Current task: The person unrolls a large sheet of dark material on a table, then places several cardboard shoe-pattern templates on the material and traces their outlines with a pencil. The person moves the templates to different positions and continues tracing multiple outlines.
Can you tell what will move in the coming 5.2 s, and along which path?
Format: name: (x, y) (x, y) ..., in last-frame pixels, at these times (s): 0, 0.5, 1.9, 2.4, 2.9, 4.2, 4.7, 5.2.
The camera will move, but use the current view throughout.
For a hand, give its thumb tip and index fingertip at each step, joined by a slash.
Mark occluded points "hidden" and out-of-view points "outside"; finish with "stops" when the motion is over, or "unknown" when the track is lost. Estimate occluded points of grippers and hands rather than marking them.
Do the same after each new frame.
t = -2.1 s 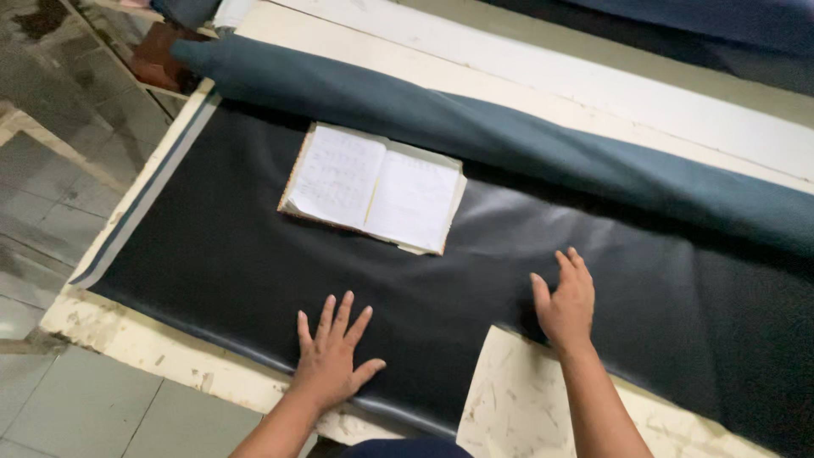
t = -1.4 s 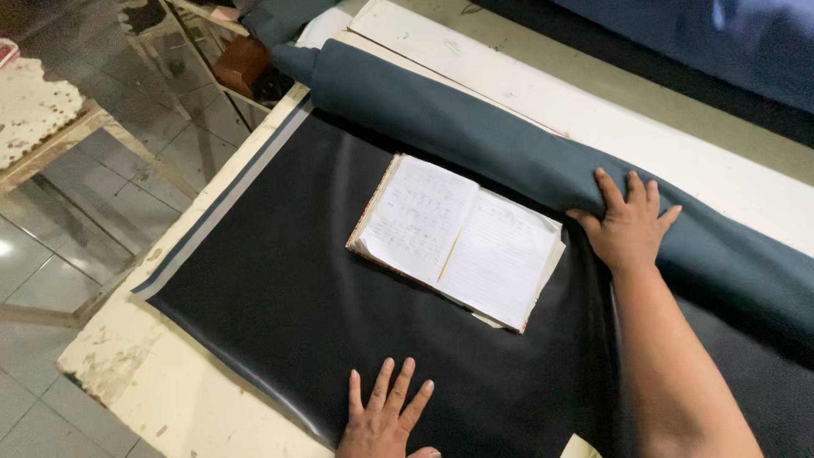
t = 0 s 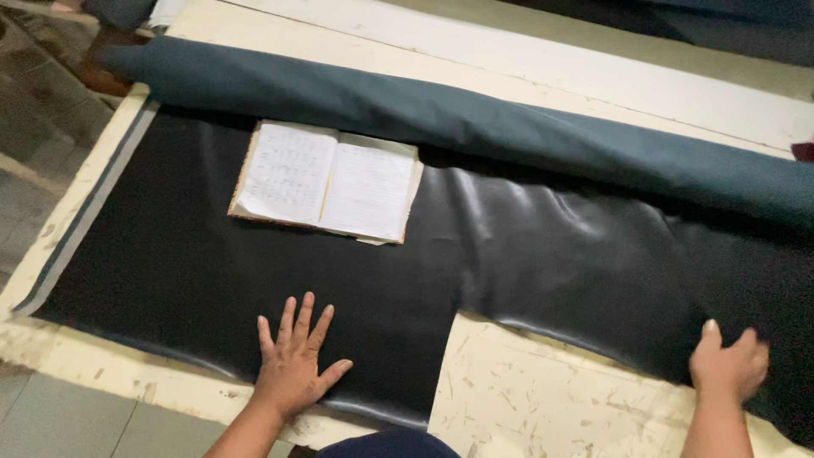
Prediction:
roll of black leather-like sheet with teal backing: (432, 242) (398, 257) (306, 191) (394, 136) (360, 149) stops
open notebook: (327, 182) (327, 182) (327, 182) (327, 182) (343, 188) (312, 91) stops
left hand: (350, 362)/(330, 304) (340, 352)/(320, 298) (139, 314)/(92, 273) unknown
right hand: (708, 314)/(751, 322) (589, 293)/(615, 283) (261, 159)/(279, 123) (297, 11)/outside (356, 209)/(388, 179) (346, 273)/(370, 245) (351, 286)/(376, 269) (219, 290)/(216, 267)

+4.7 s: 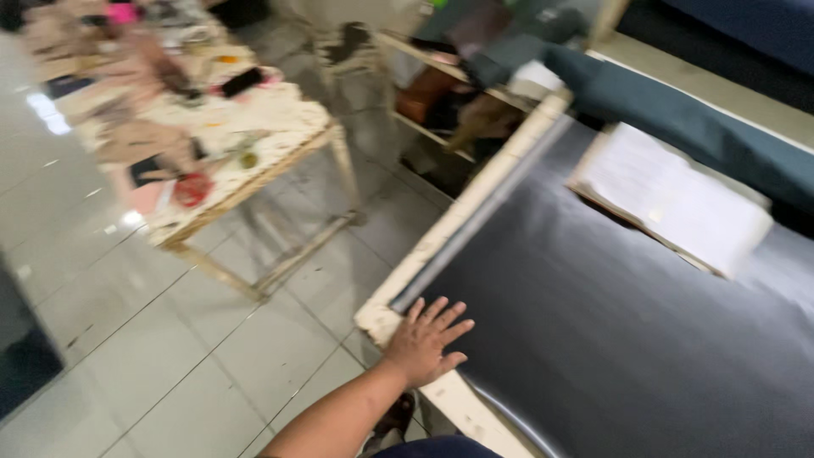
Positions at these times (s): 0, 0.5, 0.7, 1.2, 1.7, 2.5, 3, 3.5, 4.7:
cardboard sole template marked 38: (142, 137) (142, 137) (142, 137) (142, 137) (142, 137) (146, 163) (100, 110) outside (35, 3)
plain cardboard sole template: hidden hidden hidden hidden hidden (38, 39) (38, 39) (38, 39) outside
left hand: (462, 358)/(468, 319) (438, 346)/(440, 309) (420, 356)/(426, 321) (243, 354)/(234, 329) (139, 373)/(145, 370) outside outside outside/(1, 86) outside
right hand: (642, 412)/(676, 407) (520, 359)/(531, 339) (465, 352)/(470, 335) (383, 310)/(390, 282) (226, 248)/(240, 224) (155, 179)/(168, 137) (112, 94)/(120, 89) outside (42, 14)/(58, 15)

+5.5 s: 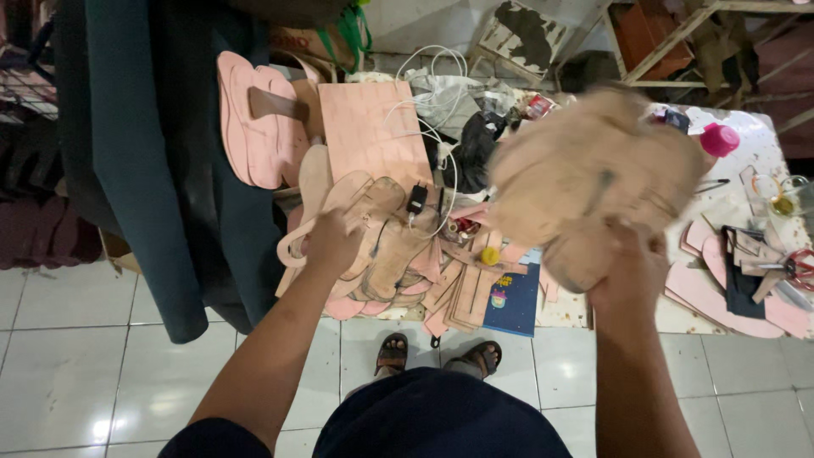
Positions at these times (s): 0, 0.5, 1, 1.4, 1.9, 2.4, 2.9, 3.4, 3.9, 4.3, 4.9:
cardboard sole template marked 38: (598, 191) (585, 243) (581, 201) (463, 171) (503, 160) (483, 167) (471, 186) (472, 190) (429, 193) (444, 129) (585, 203)
cardboard sole template marked 37: (382, 242) (377, 234) (368, 228) (359, 131) (489, 177) hidden hidden hidden hidden (428, 174) hidden
cardboard sole template marked 40: hidden hidden hidden hidden (378, 267) (378, 267) (385, 264) (359, 284) (364, 285) (362, 164) hidden
plain cardboard sole template: (547, 178) (614, 280) (599, 258) (585, 239) stops
looped cardboard strap template: (324, 216) (324, 216) (324, 216) (334, 225) (345, 234) (352, 162) stops
left hand: (365, 226)/(351, 207) (360, 268)/(336, 220) (336, 235)/(321, 212) (307, 193)/(316, 180) (332, 258)/(310, 259) (319, 225)/(303, 220) (372, 250)/(366, 256) (336, 296)/(333, 280) (332, 335)/(338, 302) (338, 233)/(346, 216) (405, 280)/(419, 281)
right hand: (619, 225)/(630, 220) (624, 289)/(636, 284) (602, 238)/(601, 226) (500, 199)/(490, 191) (501, 201)/(509, 185) (493, 207)/(499, 195) (483, 217)/(487, 206) (504, 213)/(498, 206) (478, 214)/(463, 210) (478, 204)/(481, 184) (579, 273)/(579, 252)

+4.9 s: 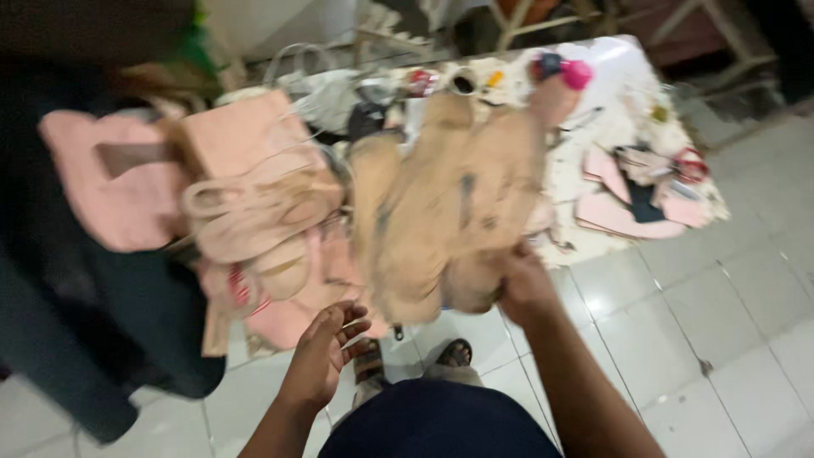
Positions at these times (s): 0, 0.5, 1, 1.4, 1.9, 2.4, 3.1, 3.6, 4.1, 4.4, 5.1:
cardboard sole template marked 38: (464, 197) (504, 245) (780, 191) (758, 160) outside outside outside outside outside outside outside
pair of thin yellow pen refills: hidden hidden hidden hidden hidden hidden hidden (635, 158) (807, 70) outside outside
left hand: (331, 317)/(348, 310) (495, 285)/(489, 270) (540, 227)/(533, 224) (521, 179)/(511, 186) (572, 162)/(558, 170) (553, 143)/(542, 151) (544, 133)/(524, 129) (632, 131)/(623, 131) (799, 48)/(800, 43) outside outside
right hand: (490, 255)/(485, 234) (563, 302)/(554, 288) (770, 239)/(763, 231) (768, 199)/(757, 192) outside outside outside outside outside outside outside

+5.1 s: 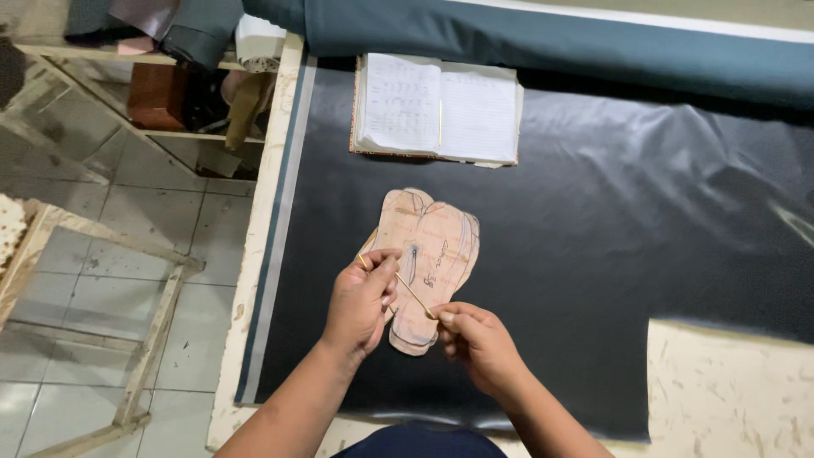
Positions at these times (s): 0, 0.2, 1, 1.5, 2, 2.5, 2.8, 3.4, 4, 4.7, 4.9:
cardboard sole template marked 38: (426, 261) (426, 261) (426, 261) (426, 261) (426, 261) (426, 261) (426, 261) (415, 271) (443, 261) (542, 149) (542, 149)
thin yellow pen refill: (440, 123) (440, 123) (440, 123) (440, 123) (447, 118) (465, 171) (483, 212) (464, 219) (560, 224) (512, 230) (458, 249)
pair of thin yellow pen refills: (407, 288) (412, 283) (470, 168) (459, 111) stops
left hand: (392, 261)/(399, 257) (394, 261)/(401, 258) (397, 223)/(379, 189) (369, 221)/(359, 198) (372, 219)/(359, 195) (374, 217)/(361, 194) stops
right hand: (446, 313)/(430, 314) (448, 311)/(434, 303) (473, 187)/(478, 181) (468, 138)/(479, 130) (449, 152)/(457, 142) (466, 195)/(462, 201) (482, 233)/(480, 219) (448, 253)/(467, 214) (529, 239)/(526, 230) (500, 239)/(515, 233) (452, 261)/(468, 243)

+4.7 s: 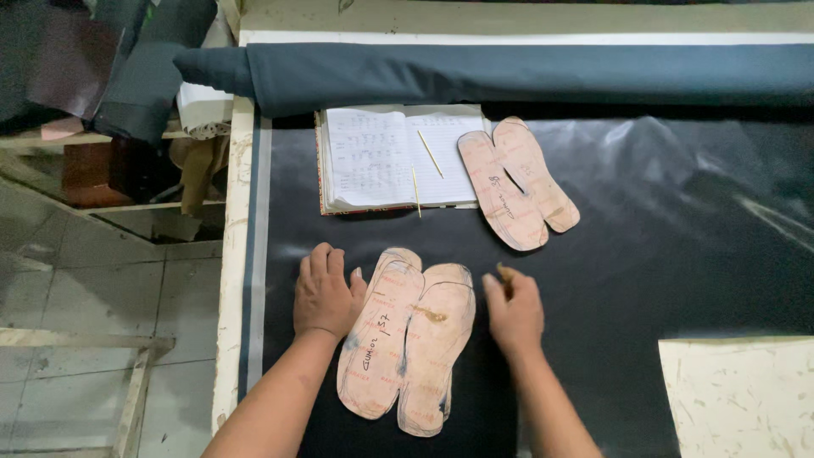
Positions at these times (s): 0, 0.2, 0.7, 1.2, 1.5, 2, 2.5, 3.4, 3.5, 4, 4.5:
cardboard sole template marked 37: (407, 341) (409, 344) (405, 344) (397, 355) (385, 379) (486, 265) (383, 153) stops
cardboard sole template marked 40: (432, 350) (432, 350) (432, 350) (432, 350) (432, 350) (432, 350) (409, 313) (422, 368) (430, 379) (389, 405) (389, 405)
thin yellow pen refill: (504, 274) (451, 305) (453, 297) (457, 306) (481, 374) (605, 308) (463, 274) (508, 370) (513, 391) (470, 416) (476, 416)
left hand: (357, 275)/(339, 252) (357, 274)/(338, 252) (357, 272)/(340, 248) (326, 437)/(320, 395) (328, 441)/(322, 398) (337, 443)/(325, 397) (332, 442)/(319, 398) (325, 441)/(306, 399) (322, 439)/(303, 401) (299, 453)/(291, 418) outside/(285, 430)
right hand: (490, 278)/(504, 268) (445, 312)/(459, 290) (448, 303)/(466, 278) (448, 309)/(467, 297) (458, 377)/(482, 373) (566, 304)/(572, 301) (440, 284)/(462, 244) (500, 388)/(504, 380) (505, 408)/(508, 401) (471, 427)/(475, 417) (472, 457)/(481, 423)

